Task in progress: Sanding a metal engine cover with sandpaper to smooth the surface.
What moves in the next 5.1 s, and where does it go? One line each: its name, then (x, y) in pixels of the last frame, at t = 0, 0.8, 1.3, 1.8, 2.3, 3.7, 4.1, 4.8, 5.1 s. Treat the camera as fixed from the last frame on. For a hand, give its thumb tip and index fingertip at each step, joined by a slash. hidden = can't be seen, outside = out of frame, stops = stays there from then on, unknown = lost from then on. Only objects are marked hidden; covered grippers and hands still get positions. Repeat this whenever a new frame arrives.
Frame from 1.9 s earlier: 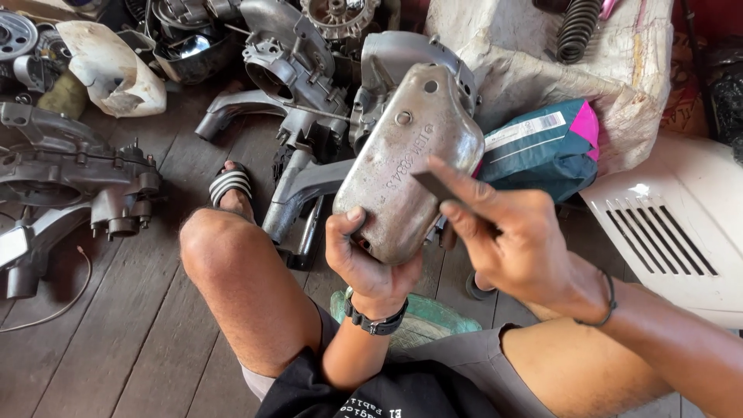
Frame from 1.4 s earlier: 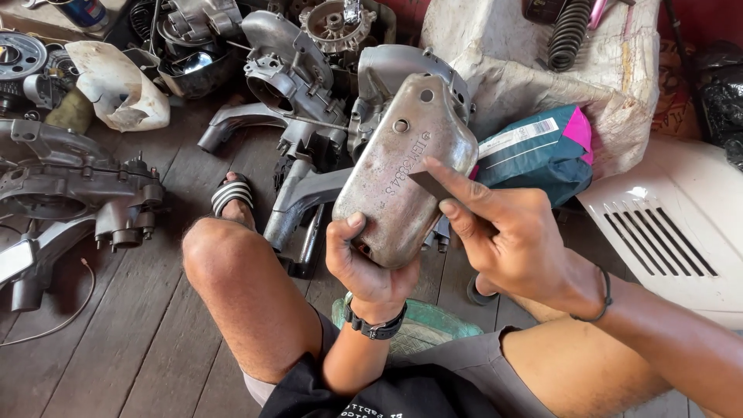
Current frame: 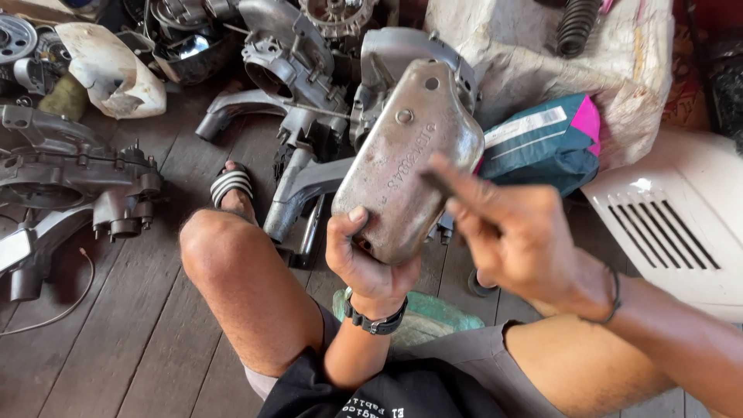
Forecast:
dark sandpaper strip: (437, 183) (446, 176) (448, 177) (416, 225) (412, 236) (428, 211) (454, 178) (420, 234) (420, 235)
left hand: (353, 216)/(369, 187) (357, 234)/(368, 184) (356, 235)/(365, 183) (352, 235)/(368, 184) (354, 237)/(365, 182) (363, 237)/(377, 183) stops
right hand: (453, 212)/(431, 167) (460, 216)/(442, 167) (460, 220)/(442, 171) (456, 243)/(422, 202) (452, 242)/(424, 203) (460, 231)/(432, 193) (476, 195)/(459, 154) (461, 245)/(429, 208) (461, 247)/(429, 209)

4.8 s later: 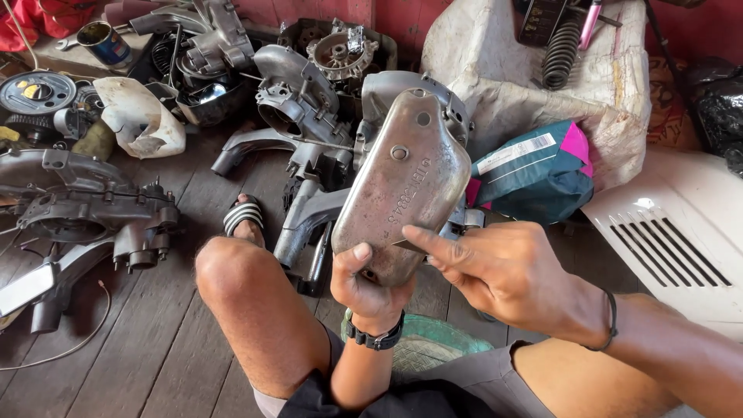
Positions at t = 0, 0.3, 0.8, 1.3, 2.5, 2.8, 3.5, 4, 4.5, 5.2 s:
dark sandpaper strip: (410, 246) (410, 247) (413, 243) (437, 201) (436, 204) (432, 215) (396, 264) (435, 207) (414, 233) (448, 182)
left hand: (359, 254)/(372, 201) (359, 254)/(370, 202) (356, 248)/(368, 206) (352, 248)/(363, 204) (350, 251)/(361, 208) (352, 250)/(364, 208) (349, 251)/(366, 208) (346, 247)/(361, 204) (345, 243)/(362, 201) (346, 239)/(363, 189)
right hand: (450, 257)/(415, 221) (450, 258)/(415, 222) (446, 257)/(416, 216) (456, 233)/(429, 195) (455, 227)/(429, 191) (454, 239)/(430, 199) (443, 271)/(406, 235) (458, 229)/(431, 194) (442, 247)/(414, 216) (451, 222)/(435, 203)

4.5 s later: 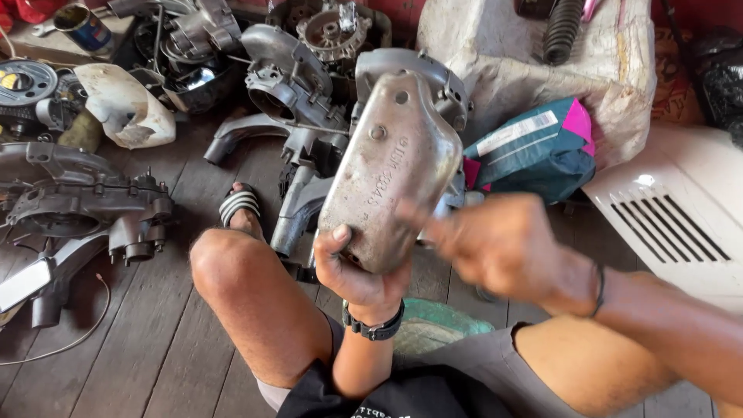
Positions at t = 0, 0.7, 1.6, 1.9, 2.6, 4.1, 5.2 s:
silver metal engine cover: (390, 172) (387, 172) (399, 168) (398, 166) (400, 171) (405, 170) (385, 168)
dark sandpaper strip: (409, 222) (442, 166) (427, 185) (425, 189) (418, 210) (413, 214) (405, 174)
left hand: (338, 233)/(354, 190) (338, 230)/(354, 177) (344, 217)/(371, 179) (346, 222)/(371, 182) (347, 220)/(370, 177) (353, 223)/(373, 181) (330, 218)/(354, 179)
right hand: (439, 234)/(407, 205) (447, 208)/(429, 190) (465, 239)/(408, 199) (449, 240)/(403, 201) (448, 231)/(414, 199) (441, 231)/(413, 193) (420, 190)/(397, 154)

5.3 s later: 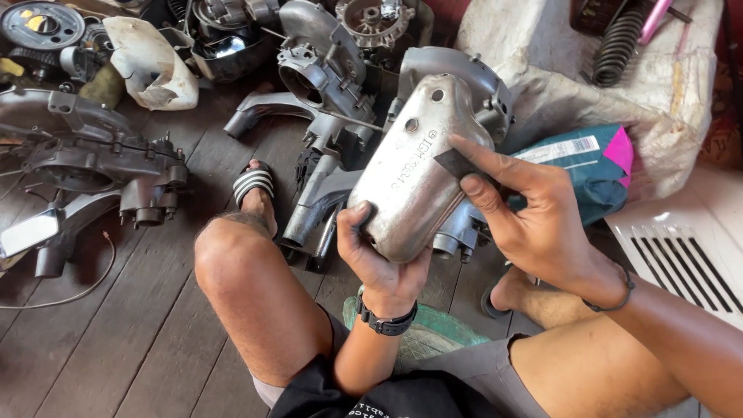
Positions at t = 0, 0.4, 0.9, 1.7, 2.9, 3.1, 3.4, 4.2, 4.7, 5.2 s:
silver metal engine cover: (419, 168) (430, 123) (424, 174) (430, 204) (457, 142) (454, 142) (453, 146) (457, 148) (452, 145) (451, 144)
dark sandpaper strip: (457, 165) (466, 122) (502, 151) hidden (466, 146) (471, 127) (474, 145) (455, 171) (453, 165) (444, 175)
left hand: (359, 208)/(388, 175) (414, 196)/(420, 150) (394, 220)/(360, 116) (449, 229)/(448, 206) (455, 192)/(438, 203) (450, 192)/(430, 207) (446, 201)/(435, 203) (439, 204)/(435, 194) (435, 201)/(433, 183) (433, 202)/(430, 183)
right hand: (465, 187)/(454, 147) (472, 144)/(465, 101) (475, 172)/(419, 158) (455, 196)/(402, 190) (474, 158)/(478, 134) (475, 152)/(479, 133) (474, 158)/(478, 136) (465, 176)/(463, 155) (463, 175)/(466, 153) (459, 186)/(461, 167)

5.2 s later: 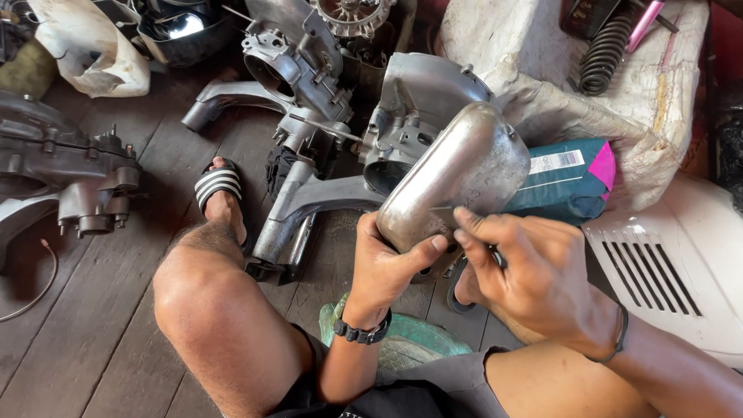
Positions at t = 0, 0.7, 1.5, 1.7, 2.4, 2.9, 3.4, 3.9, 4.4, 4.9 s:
silver metal engine cover: (456, 178) (453, 178) (452, 177) (457, 182) (463, 190) (471, 197) (476, 200) (468, 199) stops
dark sandpaper strip: (450, 217) (450, 226) (449, 226) (465, 212) (513, 188) (510, 199) (457, 237) (487, 223) (503, 196) (501, 194)
left hand: (436, 245)/(431, 218) (433, 246)/(428, 218) (433, 249)/(429, 222) (437, 253)/(433, 229) (456, 258)/(441, 256) (465, 262)/(441, 269) (471, 264)/(448, 268) (460, 260)/(445, 261) (457, 259)/(433, 265) (458, 262)/(432, 271)
right hand: (465, 228)/(473, 212) (462, 236)/(468, 218) (466, 240)/(461, 222) (474, 225)/(488, 211) (507, 207)/(520, 189) (505, 224)/(518, 212) (485, 245)/(492, 228) (503, 230)/(509, 205) (502, 221)/(522, 207) (497, 217)/(517, 208)

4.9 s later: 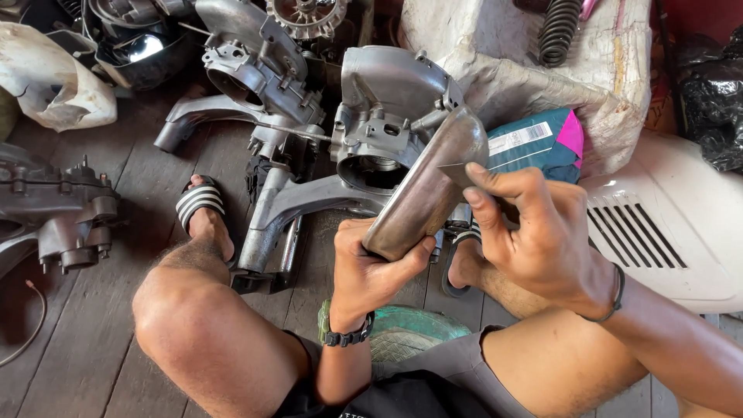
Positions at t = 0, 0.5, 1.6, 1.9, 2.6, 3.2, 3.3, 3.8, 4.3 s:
silver metal engine cover: (428, 183) (431, 182) (424, 182) (421, 180) (422, 177) (417, 170) stops
dark sandpaper strip: (459, 175) (458, 170) (434, 220) (433, 207) (416, 226) (414, 201) (421, 194) (427, 200) (427, 205)
left hand: (428, 248)/(405, 260) (431, 248)/(408, 257) (425, 244)/(403, 256) (425, 244)/(401, 257) (422, 243)/(403, 254) (429, 246)/(416, 217) (428, 246)/(416, 218) (423, 247)/(416, 221) (424, 238)/(413, 229)
right hand: (458, 199)/(474, 187) (463, 193)/(477, 179) (447, 222)/(449, 205) (445, 216)/(463, 211) (438, 233)/(433, 215) (435, 218)/(425, 186) (438, 217)/(427, 194) (437, 222)/(430, 201) (439, 214)/(440, 198)

